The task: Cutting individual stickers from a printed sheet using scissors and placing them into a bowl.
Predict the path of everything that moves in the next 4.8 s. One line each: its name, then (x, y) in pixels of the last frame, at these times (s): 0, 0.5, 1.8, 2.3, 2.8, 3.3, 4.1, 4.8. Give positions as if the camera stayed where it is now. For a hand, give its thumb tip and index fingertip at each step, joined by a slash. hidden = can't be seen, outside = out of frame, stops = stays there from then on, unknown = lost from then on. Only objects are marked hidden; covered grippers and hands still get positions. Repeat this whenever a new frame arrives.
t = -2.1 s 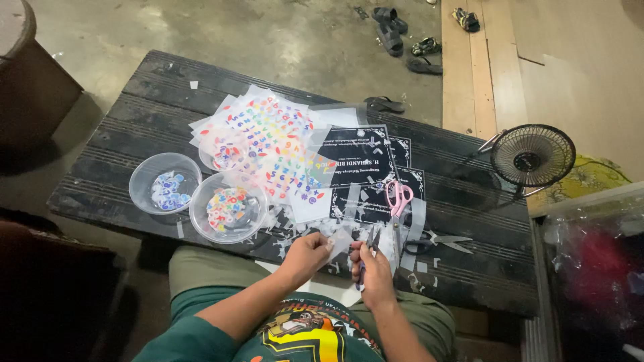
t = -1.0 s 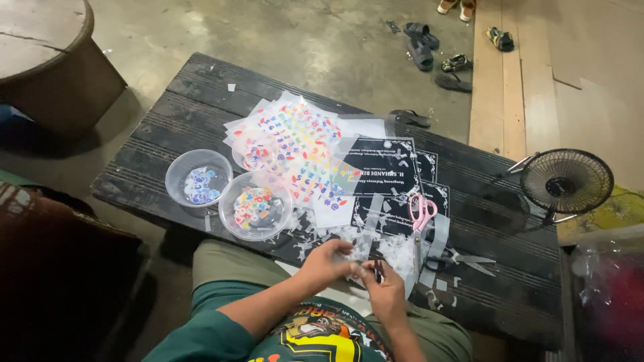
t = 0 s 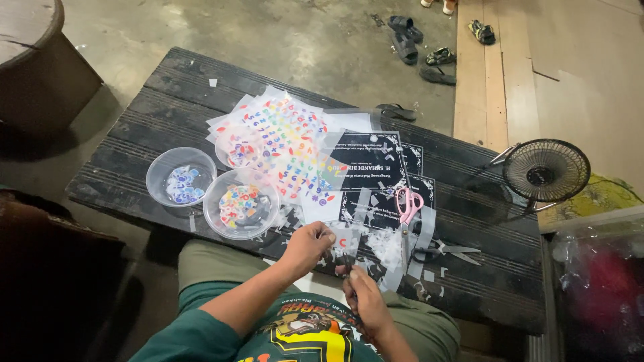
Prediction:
small dark-handled scissors: (349, 269) (349, 268) (357, 271) (386, 254) (383, 255) (382, 255) (353, 260) (354, 261)
translucent sticker strip with red letters: (343, 239) (345, 242) (347, 248) (348, 255) (350, 258) (352, 256) (353, 238) (355, 237)
left hand: (332, 236)/(327, 243) (336, 241)/(333, 246) (341, 248)/(335, 247) (323, 227)/(316, 219) (350, 262)/(345, 259) (347, 261)/(343, 265) (345, 241)/(342, 249) (351, 246)/(342, 255)
right hand: (353, 272)/(335, 271) (353, 270)/(339, 277) (357, 273)/(348, 281) (368, 255)/(366, 258) (365, 259)/(366, 255) (369, 257)/(365, 253) (355, 264)/(339, 268) (354, 263)/(349, 273)

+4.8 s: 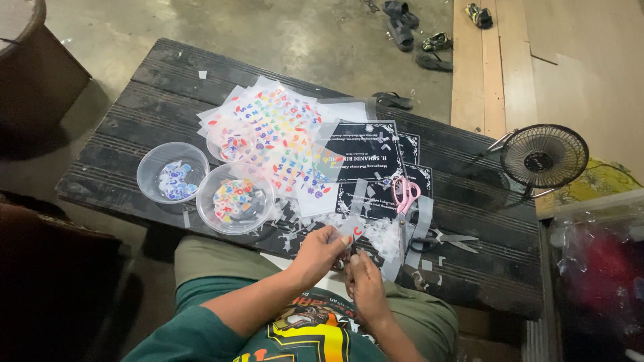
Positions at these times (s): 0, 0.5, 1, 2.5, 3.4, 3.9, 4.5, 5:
translucent sticker strip with red letters: (352, 230) (353, 229) (354, 230) (356, 236) (358, 244) (357, 249) stops
left hand: (349, 239)/(340, 249) (349, 238)/(342, 247) (350, 238)/(342, 248) (347, 243)/(336, 251) (347, 247)/(335, 254) (343, 250)/(333, 253) (342, 257)/(330, 255) (353, 242)/(348, 233)
right hand: (352, 256)/(348, 266) (353, 257)/(343, 261) (354, 258)/(348, 268) (355, 260)/(347, 270) (355, 263)/(345, 271) (354, 267)/(342, 271) (351, 271)/(340, 276) (353, 266)/(342, 274)

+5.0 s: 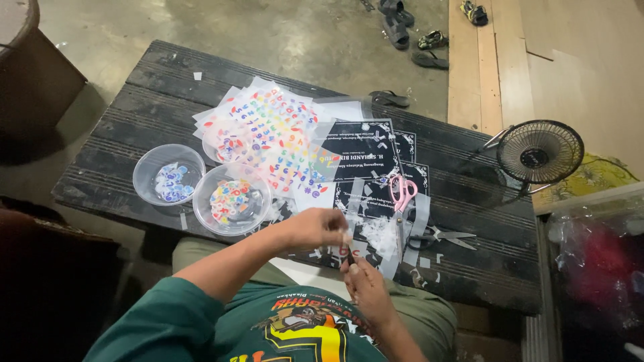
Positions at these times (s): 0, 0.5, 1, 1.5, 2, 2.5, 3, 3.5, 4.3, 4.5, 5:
translucent sticker strip with red letters: (351, 248) (352, 241) (347, 233) (347, 233) (348, 232) (349, 230) (350, 231) (349, 235) (346, 241) stops
left hand: (351, 240)/(345, 231) (354, 256)/(345, 272) (348, 241)/(341, 252) (350, 244)/(345, 254) (352, 243)/(343, 254) (352, 243)/(344, 255) (351, 244)/(345, 255) (342, 224)/(338, 211) (350, 240)/(346, 238) stops
right hand: (351, 264)/(341, 272) (357, 258)/(346, 260) (353, 261)/(348, 273) (354, 262)/(355, 286) (354, 262)/(354, 288) (355, 264)/(356, 281) (356, 264)/(356, 278) (358, 263)/(346, 268) (356, 267)/(346, 275) (356, 267)/(347, 275) (359, 261)/(347, 267)

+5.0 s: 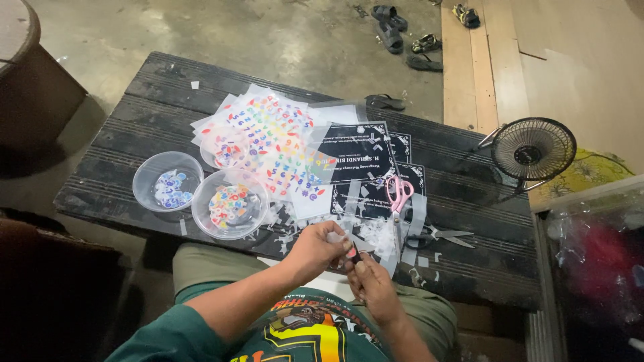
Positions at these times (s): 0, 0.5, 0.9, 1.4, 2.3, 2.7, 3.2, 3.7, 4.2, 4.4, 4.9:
small dark-handled scissors: (356, 258) (357, 257) (357, 257) (359, 255) (361, 251) (350, 254) (336, 255) (337, 254) (348, 238) (357, 242) (366, 240)
translucent sticker strip with red letters: (345, 245) (347, 244) (348, 245) (350, 244) (351, 244) (340, 245) (329, 250) (328, 248) (332, 247) (337, 237) (341, 244)
left hand: (350, 241)/(345, 241) (352, 241)/(348, 244) (354, 242)/(347, 245) (354, 243)/(347, 247) (356, 254)/(348, 255) (340, 253)/(335, 253) (329, 255)/(326, 259) (330, 256)/(328, 260) (330, 257)/(327, 256) (331, 234)/(321, 233) (337, 238)/(337, 243)
right hand: (357, 261)/(345, 268) (355, 260)/(348, 271) (357, 260)/(354, 276) (358, 257)/(348, 266) (362, 255)/(351, 263) (349, 251)/(346, 264) (337, 255)/(331, 261) (337, 254)/(332, 262) (337, 248)/(338, 243) (344, 243)/(346, 242) (346, 240)/(352, 239)

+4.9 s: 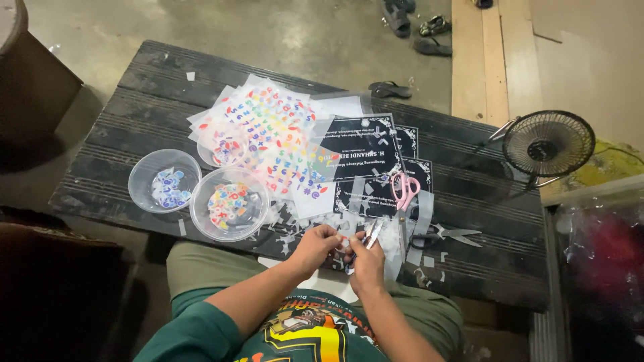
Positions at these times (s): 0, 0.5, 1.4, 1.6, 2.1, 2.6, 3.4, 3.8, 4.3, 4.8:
small dark-handled scissors: (370, 238) (375, 238) (356, 257) stops
right hand: (350, 239)/(356, 237) (356, 241)/(360, 239) (358, 257)/(344, 256) (356, 256)/(348, 268) stops

